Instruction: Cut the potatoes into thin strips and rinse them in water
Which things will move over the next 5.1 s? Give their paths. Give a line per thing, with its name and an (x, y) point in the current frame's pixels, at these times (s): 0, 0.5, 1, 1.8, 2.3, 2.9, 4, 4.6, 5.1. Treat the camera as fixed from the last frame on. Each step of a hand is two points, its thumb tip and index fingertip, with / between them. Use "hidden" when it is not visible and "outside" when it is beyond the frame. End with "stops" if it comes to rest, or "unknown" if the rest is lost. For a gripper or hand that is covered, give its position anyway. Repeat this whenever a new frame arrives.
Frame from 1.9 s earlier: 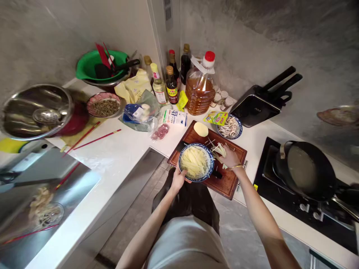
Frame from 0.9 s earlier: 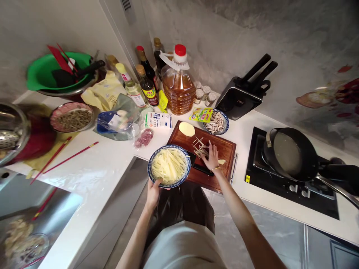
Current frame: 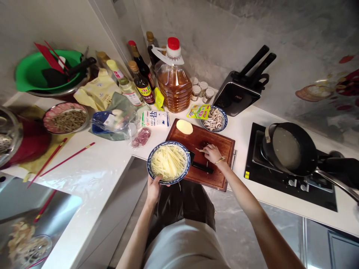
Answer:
blue and white bowl of potato strips: (169, 162) (175, 160) (184, 160) (188, 157) (177, 159) (180, 159) (171, 157) (181, 161) (180, 161)
handful of thin potato strips: (203, 151) (209, 155) (203, 155) (189, 154) (206, 151) (209, 151) hidden hidden hidden
left hand: (163, 175)/(159, 166) (168, 173)/(165, 163) (176, 172)/(170, 160) (181, 169)/(177, 158) (170, 171)/(166, 162) (173, 171)/(169, 160) (165, 170)/(162, 162) (174, 173)/(169, 162) (172, 173)/(168, 163)
right hand: (205, 153)/(203, 151) (216, 162)/(209, 148) unknown

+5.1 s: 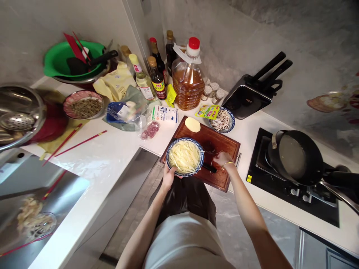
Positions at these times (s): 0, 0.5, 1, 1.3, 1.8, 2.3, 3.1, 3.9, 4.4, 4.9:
blue and white bowl of potato strips: (185, 157) (183, 157) (186, 157) (177, 156) (185, 158) (136, 166) outside (7, 230) outside outside
left hand: (177, 168)/(174, 158) (176, 168)/(173, 159) (178, 169)/(175, 160) (171, 168)/(167, 161) (178, 169)/(174, 160) (132, 184)/(126, 174) outside (1, 251)/(9, 237) outside outside
right hand: (214, 160)/(215, 162) (216, 162)/(217, 165) (210, 150)/(212, 149) (208, 154)/(211, 152) (201, 151)/(199, 150) (146, 172)/(132, 160) unknown

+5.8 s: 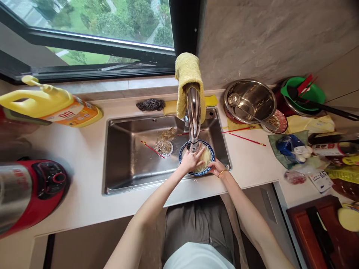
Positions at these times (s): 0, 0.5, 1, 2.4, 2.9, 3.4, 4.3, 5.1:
blue and white bowl of potato strips: (197, 158) (202, 159) (215, 157) (241, 146) stops
peeled potato half: (349, 219) (349, 219) (349, 219) (349, 219) (346, 218) (335, 250) (319, 240) (325, 245)
black kitchen knife: (323, 238) (323, 238) (323, 238) (313, 230) (312, 243) (347, 266) (317, 256) (323, 261)
left hand: (204, 161)/(204, 147) (191, 140)/(193, 138) (196, 126)/(196, 129) (304, 185)/(305, 178) (347, 215)/(351, 217) (331, 244)/(337, 248) (326, 257)/(329, 256) (330, 260)/(331, 257)
right hand: (209, 166)/(208, 156) (214, 168)/(213, 159) (227, 170)/(227, 160) (328, 268)/(335, 259) outside outside outside outside

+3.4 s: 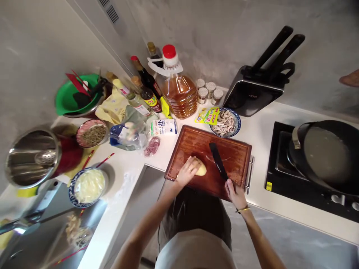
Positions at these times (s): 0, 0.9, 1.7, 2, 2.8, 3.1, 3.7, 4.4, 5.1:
black kitchen knife: (219, 163) (206, 171) (205, 172) (204, 168) (206, 172) (203, 167) (202, 170) (199, 169) (196, 164)
left hand: (195, 168)/(200, 164) (200, 180)/(203, 174) stops
right hand: (228, 180)/(225, 187) (223, 187)/(222, 183) (223, 187)/(228, 191) (220, 178)/(224, 186) (226, 185)/(233, 195) (219, 178)/(224, 187) (222, 182)/(228, 192) (219, 178)/(224, 190) (216, 174)/(222, 187)

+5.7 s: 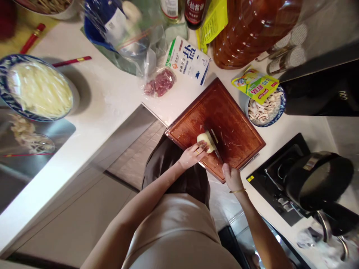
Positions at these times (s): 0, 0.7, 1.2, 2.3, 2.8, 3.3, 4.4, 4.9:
black kitchen knife: (215, 149) (216, 150) (210, 140) (215, 150) (211, 141) (214, 147) (214, 149) (211, 144)
right hand: (223, 162)/(220, 172) (225, 164)/(220, 173) (219, 159)/(215, 166) (225, 166)/(222, 177) (219, 157)/(216, 167) (223, 164)/(220, 174) (223, 165)/(217, 173) (219, 161)/(216, 171)

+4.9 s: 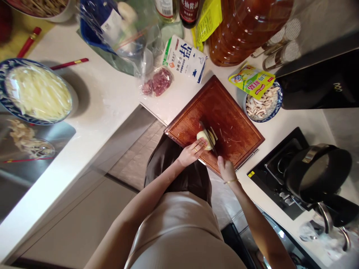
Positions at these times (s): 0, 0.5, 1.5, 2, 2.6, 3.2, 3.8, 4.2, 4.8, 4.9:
right hand: (220, 158)/(216, 168) (223, 159)/(219, 170) (220, 153)/(217, 165) (222, 163)/(216, 172) (215, 153)/(212, 161) (222, 162)/(217, 173) (218, 162)/(213, 170) (215, 154)/(211, 163) (222, 164)/(218, 176) (221, 164)/(217, 175)

